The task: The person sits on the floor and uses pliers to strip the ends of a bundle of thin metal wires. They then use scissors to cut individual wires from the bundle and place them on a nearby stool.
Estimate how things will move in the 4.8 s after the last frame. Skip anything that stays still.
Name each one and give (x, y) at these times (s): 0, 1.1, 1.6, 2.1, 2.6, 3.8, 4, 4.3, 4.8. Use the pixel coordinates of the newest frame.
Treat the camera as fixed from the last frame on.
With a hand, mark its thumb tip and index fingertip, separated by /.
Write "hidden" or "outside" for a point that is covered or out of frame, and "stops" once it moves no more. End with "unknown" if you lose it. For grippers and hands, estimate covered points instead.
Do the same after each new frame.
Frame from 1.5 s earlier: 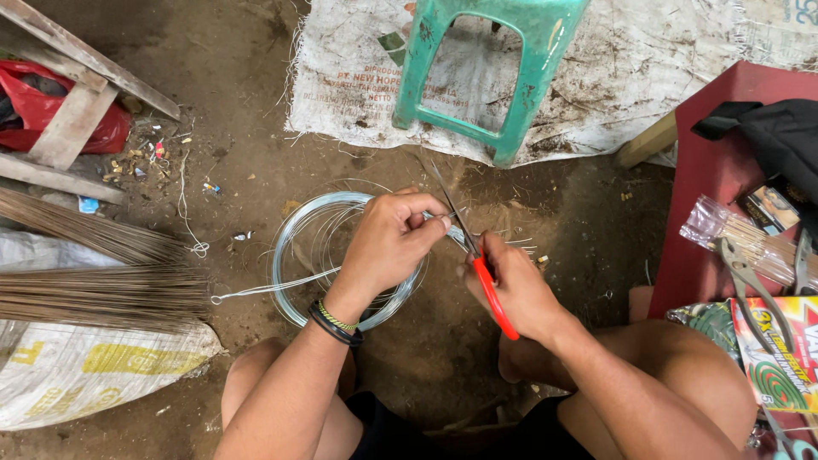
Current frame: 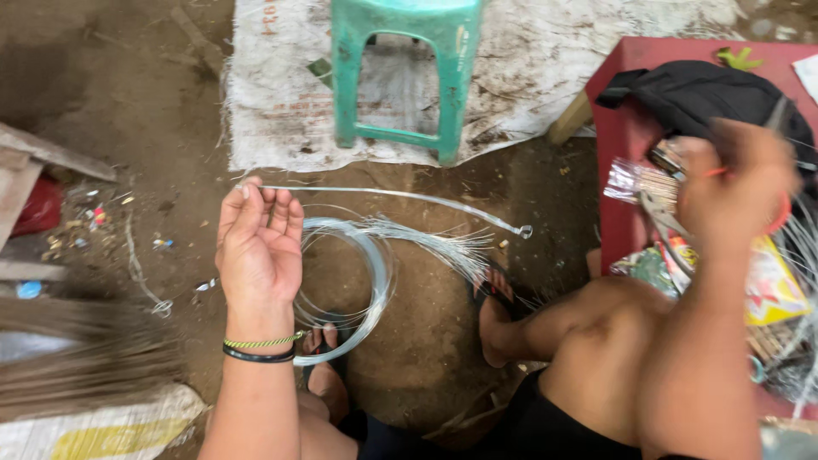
red-handled scissors: (762, 172) (731, 192) stops
left hand: (248, 190)/(254, 185) (313, 194)/(326, 184) (278, 185)/(290, 177) (292, 183)/(301, 176) (291, 182)/(298, 175) (257, 181)/(263, 173) (261, 180)/(266, 170) (264, 180)/(266, 171) (273, 185)/(275, 178)
right hand: (683, 158)/(708, 140) (618, 269)/(632, 249) (390, 304)/(394, 296) (371, 288)/(374, 285) (374, 279)/(369, 274) (420, 254)/(424, 251) (390, 246)/(393, 240) (383, 249)/(383, 236) (519, 210)/(512, 180)

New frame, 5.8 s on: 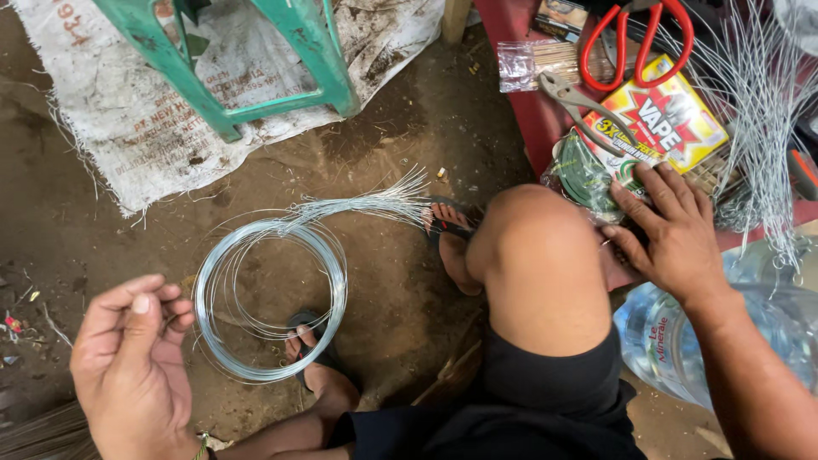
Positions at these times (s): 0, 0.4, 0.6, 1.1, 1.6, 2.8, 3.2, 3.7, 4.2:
long doubled wire with looped end: hidden hidden hidden hidden hidden outside outside (57, 341) (69, 291)
banded bundle of looped wires: hidden (501, 232) (490, 239) (474, 246) (492, 228) (348, 332) (226, 226) (143, 185) (140, 191)
left hand: (147, 296)/(152, 284) (215, 300)/(220, 282) (217, 296)/(222, 279) (252, 279)/(256, 265) (309, 260)/(307, 248) outside outside (83, 343)/(57, 340) (129, 326)/(114, 323)
right hand: (611, 231)/(615, 190) (649, 216)/(646, 194) (646, 233)/(650, 211) (468, 212)/(453, 240) (538, 268)/(518, 281) (485, 379)/(455, 387) (318, 260)/(310, 293) (260, 261)/(162, 78) (250, 279)/(173, 102)

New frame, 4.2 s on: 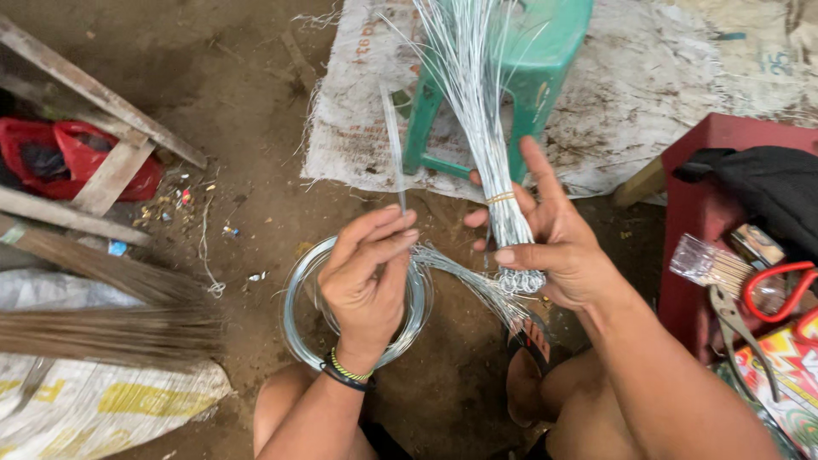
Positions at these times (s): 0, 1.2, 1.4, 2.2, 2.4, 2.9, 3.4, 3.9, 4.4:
long doubled wire with looped end: (403, 198) (405, 211) (402, 211) (404, 212) (439, 215) (461, 257) (465, 285) (475, 292) (485, 299)
banded bundle of looped wires: (495, 172) (476, 131) (474, 111) (524, 5) (520, 42) stops
left hand: (406, 240)/(411, 233) (417, 242)/(422, 220) (410, 242)/(419, 218) (416, 242)/(423, 225) (426, 254)/(437, 244) (424, 253)/(427, 234) (448, 264)/(452, 253) (471, 274)/(471, 259) (484, 268)/(485, 259)
right hand: (501, 261)/(524, 136) (458, 217)/(483, 110) (459, 189)/(489, 95) (481, 93)/(524, 35) (463, 199)/(456, 161) (498, 283)/(494, 279) (472, 317)/(469, 311) (479, 299)/(476, 298) (484, 318)/(479, 310)

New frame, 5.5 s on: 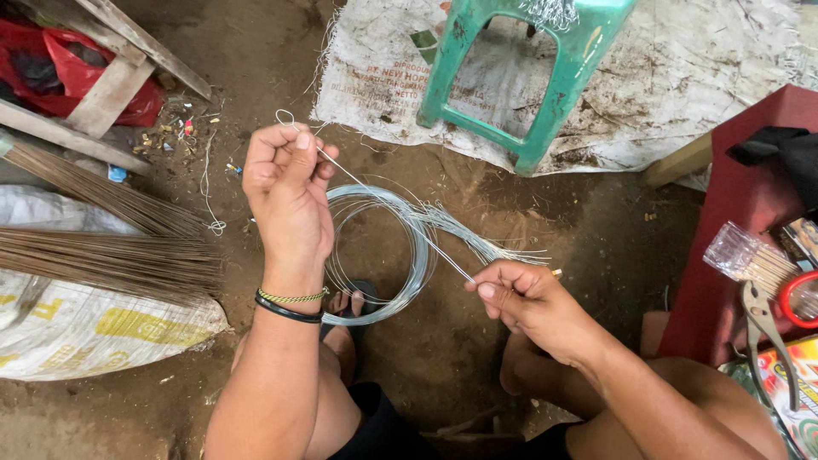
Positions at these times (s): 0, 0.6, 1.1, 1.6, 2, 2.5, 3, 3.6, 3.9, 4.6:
long doubled wire with looped end: (399, 215) (314, 216) (196, 155) (285, 179) (347, 195) (415, 213) (432, 230) (437, 242) stops
short thin wire piece: hidden hidden hidden hidden hidden (479, 184) (465, 180) (456, 194) (453, 194) (439, 189)
left hand: (305, 138)/(299, 135) (217, 141)/(209, 143) (207, 145)/(195, 151) (344, 168)/(340, 165) (420, 179)/(418, 180) (430, 186)/(427, 169) (439, 205)/(432, 175) (450, 211)/(450, 186) (448, 210)/(446, 192) (441, 201)/(430, 195)
right hand: (483, 287)/(471, 292) (453, 326)/(454, 329) (457, 305)/(452, 295) (337, 216)/(338, 202) (442, 190)/(442, 186) (507, 204)/(504, 190) (486, 192)/(482, 178) (473, 200)/(469, 189) (469, 200)/(463, 189) (454, 194)/(450, 180)

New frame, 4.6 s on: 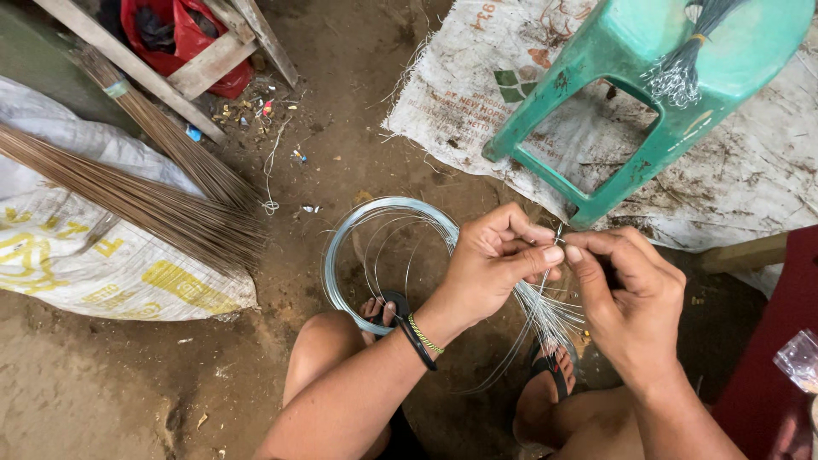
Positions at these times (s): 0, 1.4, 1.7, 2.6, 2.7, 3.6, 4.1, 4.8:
long doubled wire with looped end: (541, 291) (542, 214) (549, 228) (553, 324) (546, 250) (538, 326) (548, 234) (541, 249)
short thin wire piece: (560, 240) (537, 203) (551, 221) (542, 240) (544, 238) (534, 236) (538, 222) (535, 238)
left hand: (554, 252)/(542, 243) (531, 214)/(525, 179) (538, 221)/(528, 208) (544, 250)/(542, 238) (538, 243)/(533, 239) (529, 247)/(517, 237) (546, 233)/(544, 197) (528, 242)/(518, 243)
right hand: (574, 250)/(574, 235) (553, 214)/(552, 215) (548, 226)/(550, 227) (563, 246)/(568, 254) (551, 246)/(554, 244) (547, 244)/(553, 250) (551, 236)/(555, 244) (541, 246)/(552, 253)

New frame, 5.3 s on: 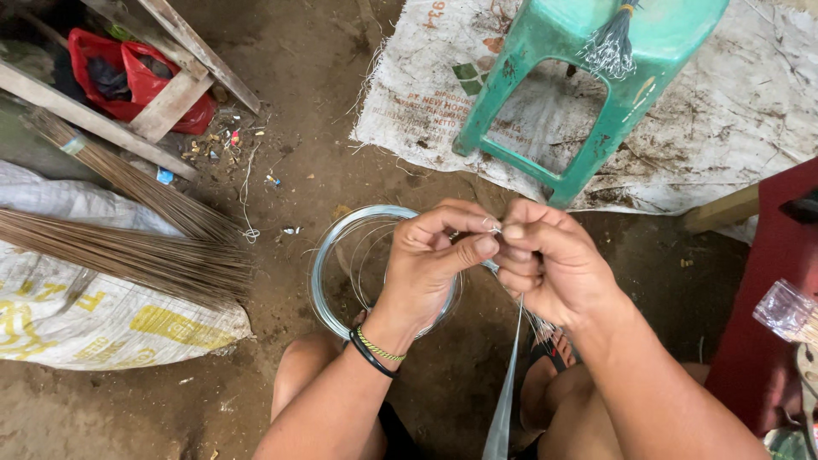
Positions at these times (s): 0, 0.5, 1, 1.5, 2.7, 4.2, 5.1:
metal pliers: (809, 378) (809, 378) (809, 378) (809, 378) hidden (513, 287) (498, 257)
long doubled wire with looped end: (519, 313) (484, 234) (493, 237) (502, 270) (541, 264) (533, 257) (502, 229)
left hand: (491, 245)/(486, 228) (475, 222)/(475, 223) (484, 237)/(489, 235) (476, 277)/(481, 279) (503, 281)/(510, 277) (482, 272)/(470, 250) (467, 244)/(475, 263)
right hand: (515, 229)/(525, 234) (488, 231)/(500, 235) (503, 241)/(508, 240) (521, 283)/(519, 268) (797, 359)/outside (499, 294)/(512, 273) (480, 271)/(494, 250)

